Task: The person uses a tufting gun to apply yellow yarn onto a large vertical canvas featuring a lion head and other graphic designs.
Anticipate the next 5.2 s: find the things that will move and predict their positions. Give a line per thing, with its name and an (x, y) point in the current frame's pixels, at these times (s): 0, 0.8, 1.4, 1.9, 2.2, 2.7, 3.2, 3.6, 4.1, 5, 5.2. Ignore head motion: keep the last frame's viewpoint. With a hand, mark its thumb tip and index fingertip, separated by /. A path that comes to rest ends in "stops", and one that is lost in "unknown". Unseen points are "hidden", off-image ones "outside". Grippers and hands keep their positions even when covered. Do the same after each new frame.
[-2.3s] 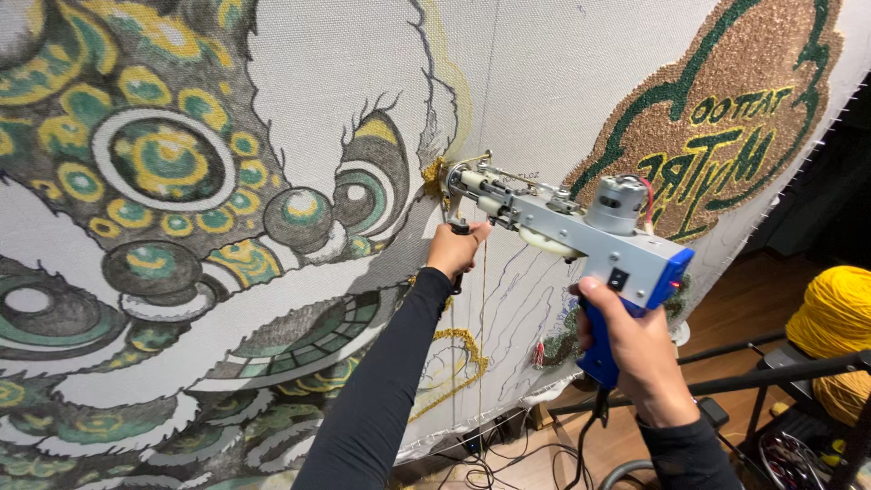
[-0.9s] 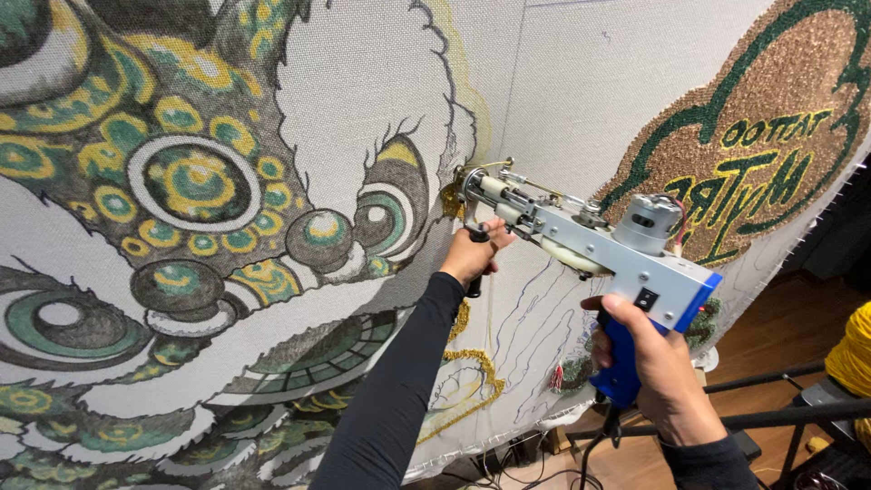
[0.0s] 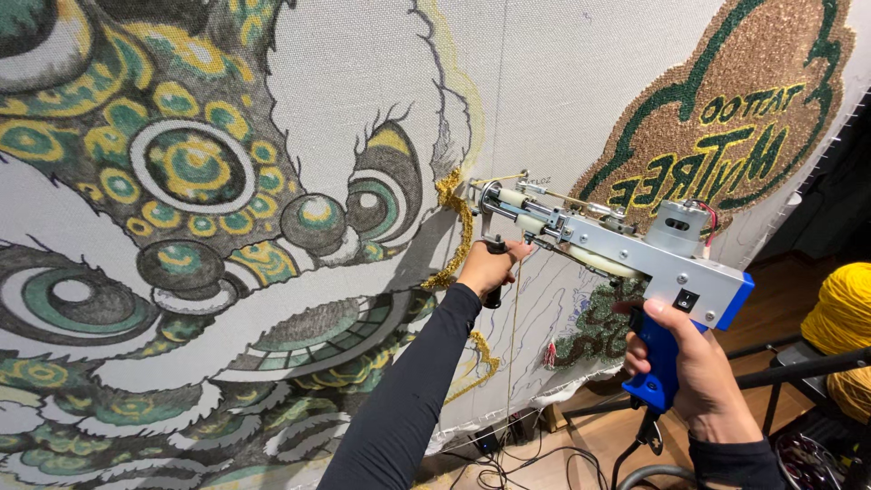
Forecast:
blue and silver tufting gun: (633, 256) (603, 241) (572, 236) (579, 229) (596, 241) (657, 254) (638, 254) (621, 248) (579, 239) (592, 239) (613, 242)
left hand: (529, 247)/(527, 248) (514, 235)/(507, 237) (483, 217)/(482, 224) (486, 206)/(486, 212) (502, 223)/(498, 218) (536, 237)/(532, 238) (531, 245)/(527, 246) (525, 239)/(518, 238) (490, 218)/(489, 219) (497, 214)/(492, 209) (509, 225)/(507, 218)
right hand: (651, 305)/(618, 311) (614, 287)/(603, 296) (564, 277)/(559, 295) (571, 269)/(563, 289) (597, 288)/(584, 295) (677, 310)/(638, 308) (654, 307)/(619, 309) (636, 295)/(625, 305) (576, 275)/(563, 291) (592, 278)/(573, 289) (626, 285)/(614, 299)

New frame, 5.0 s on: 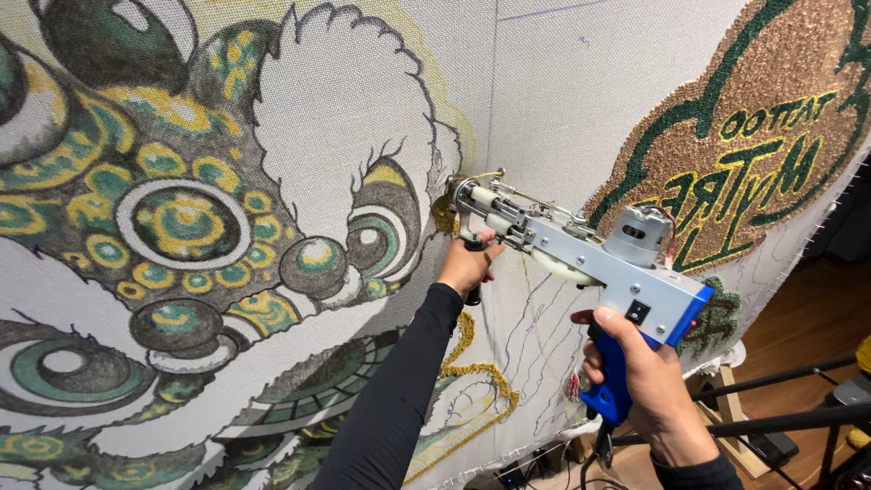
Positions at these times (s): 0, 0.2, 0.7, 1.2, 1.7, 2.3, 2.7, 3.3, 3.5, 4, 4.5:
blue and silver tufting gun: (602, 268) (625, 270) (678, 290) (652, 293) (636, 284) (587, 275) (590, 265) (632, 274) (662, 280) (660, 287) (650, 283)
left hand: (502, 244)/(497, 238) (515, 255)/(513, 247) (553, 270)/(545, 267) (544, 283)/(533, 276) (533, 276)/(523, 271) (495, 253)/(493, 252) (500, 241)/(495, 241) (524, 255)/(518, 245) (542, 257)/(539, 253) (550, 272)/(542, 265) (544, 271)/(544, 270)
right hand: (603, 315)/(584, 327) (640, 321)/(629, 335) (702, 354)/(655, 351) (676, 352)/(660, 363) (655, 338)/(644, 350) (582, 322)/(573, 337) (586, 310)/(577, 328) (638, 329)/(634, 335) (685, 340)/(672, 345) (684, 347)/(645, 346) (670, 342)/(643, 338)

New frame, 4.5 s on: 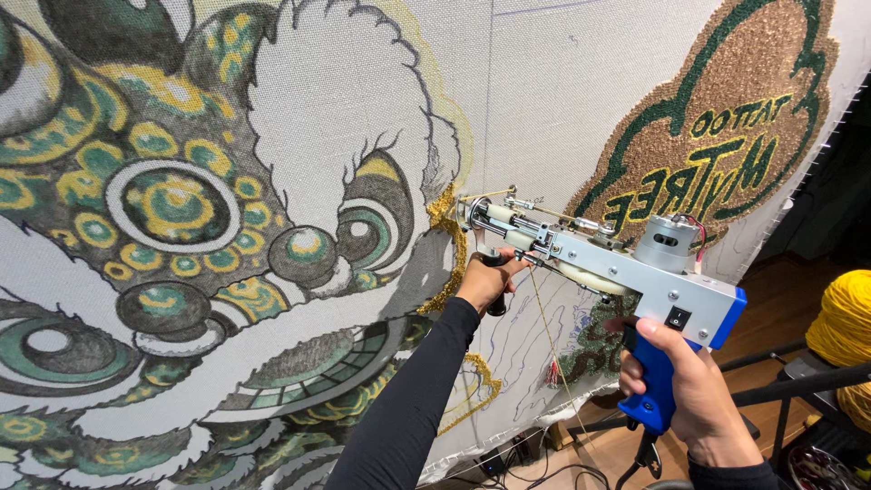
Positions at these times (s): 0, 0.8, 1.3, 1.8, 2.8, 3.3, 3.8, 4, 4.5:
blue and silver tufting gun: (626, 271) (571, 262) (581, 251) (619, 259) (630, 276) (605, 269) (578, 261) (583, 257) (586, 250)
left hand: (526, 262)/(526, 261) (491, 237)/(479, 248) (491, 225)/(484, 233) (518, 240)/(512, 237) (530, 266)/(522, 267) (512, 255)/(508, 253) (494, 238)/(487, 240) (494, 232)/(488, 233) (492, 224)/(490, 224)
right hand: (644, 325)/(619, 323) (566, 305)/(555, 321) (574, 293)/(561, 312) (629, 312)/(622, 322) (649, 333)/(617, 335) (612, 317)/(598, 321) (576, 305)/(568, 317) (578, 298)/(568, 315) (582, 289)/(571, 304)

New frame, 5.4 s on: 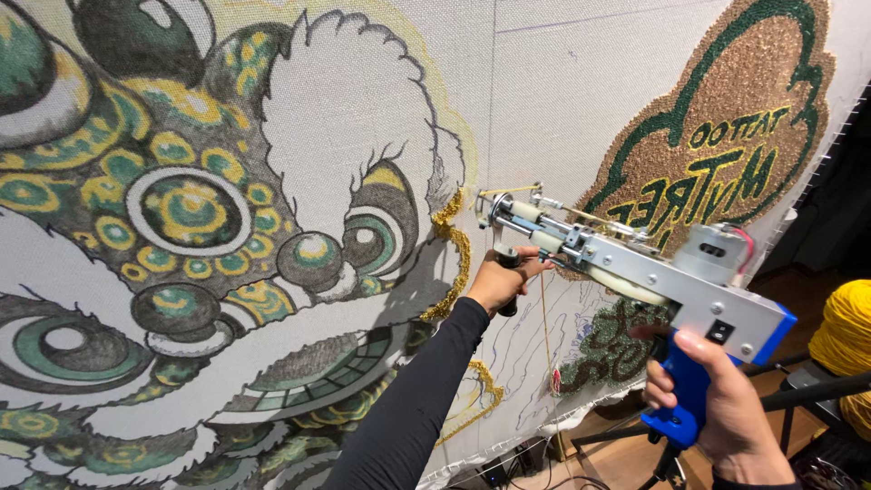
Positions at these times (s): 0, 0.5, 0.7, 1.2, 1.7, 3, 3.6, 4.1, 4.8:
blue and silver tufting gun: (660, 282) (637, 283) (632, 281) (581, 272) (581, 264) (676, 278) (642, 286) (642, 287) (637, 281)
left hand: (547, 265)/(543, 260) (534, 274)/(524, 273) (531, 273)/(521, 274) (495, 249)/(495, 253) (492, 237)/(484, 243) (550, 251)/(547, 245) (537, 274)/(527, 268) stops
right hand: (684, 338)/(640, 336) (657, 338)/(621, 339) (650, 332)/(613, 335) (578, 313)/(569, 321) (575, 304)/(567, 318) (695, 338)/(647, 335) (661, 344)/(622, 343) (660, 340)/(624, 340) (650, 333)/(617, 336)

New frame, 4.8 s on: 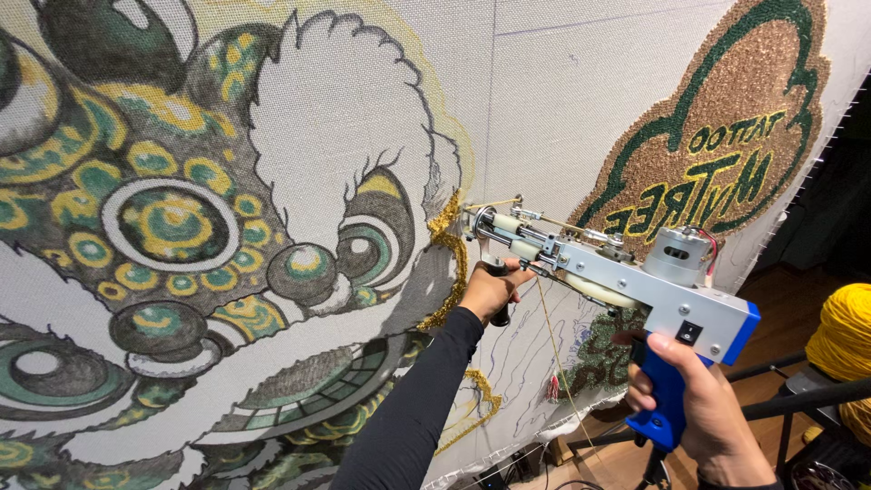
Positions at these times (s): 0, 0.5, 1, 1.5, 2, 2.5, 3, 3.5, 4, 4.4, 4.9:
blue and silver tufting gun: (637, 284) (588, 277) (585, 265) (586, 261) (586, 256) (585, 249) (581, 245) (581, 243) (577, 237) (597, 225) (582, 222)
left hand: (530, 273)/(523, 270) (501, 248)/(499, 259) (497, 239)/(493, 248) (493, 232)/(492, 244) (489, 230)/(489, 230) (487, 222)/(487, 227) (497, 217)/(496, 228) (500, 212)/(496, 224) (499, 205)/(493, 216) (491, 201)/(497, 211) (496, 198)/(497, 216)
right hand: (654, 340)/(619, 342) (587, 322)/(581, 327) (581, 309)/(571, 325) (580, 306)/(567, 320) (583, 300)/(563, 319) (576, 292)/(558, 312) (574, 292)/(575, 301) (581, 296)/(579, 294) (581, 289)/(589, 296) (591, 274)/(584, 286) (588, 277)/(597, 281)

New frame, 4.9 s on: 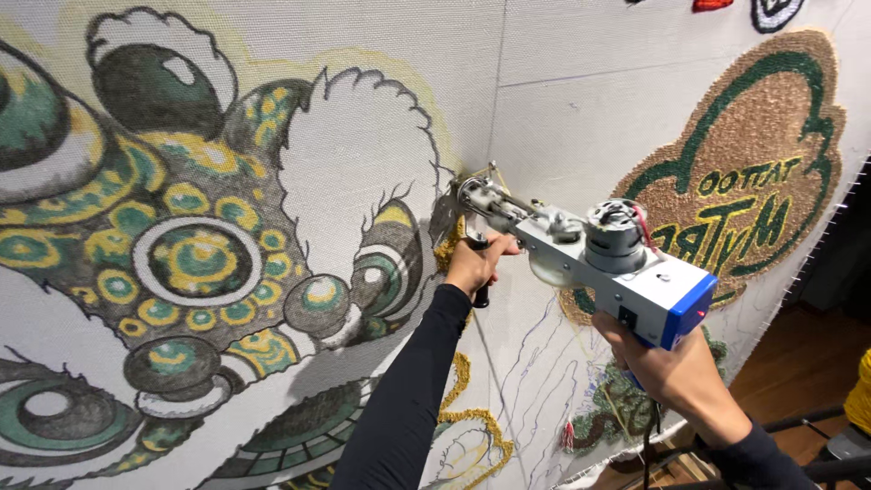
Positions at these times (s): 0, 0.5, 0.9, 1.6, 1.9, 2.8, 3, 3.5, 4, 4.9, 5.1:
blue and silver tufting gun: (593, 267) (598, 258) (611, 251) (582, 258) (579, 254) (580, 242) (585, 237) (590, 231) (601, 218) (598, 207) (596, 204)
left hand: (508, 241)/(509, 258) (503, 233)/(508, 244) (501, 235)/(503, 241) (502, 229)/(508, 238) (500, 226)/(506, 233) (497, 214)/(505, 224) (494, 216)/(502, 225) (488, 213)/(494, 218) (488, 204)/(491, 211) (491, 190)/(497, 192) (491, 185)/(499, 191)
right hand: (602, 323)/(611, 327) (600, 315)/(612, 308) (609, 305)/(605, 319) (606, 318)/(610, 284) (610, 323)/(611, 296) (610, 309)/(613, 273) (611, 310)/(614, 273) (601, 293)/(616, 284) (607, 280)/(612, 300) (611, 273)/(626, 293) (608, 273)/(623, 284)

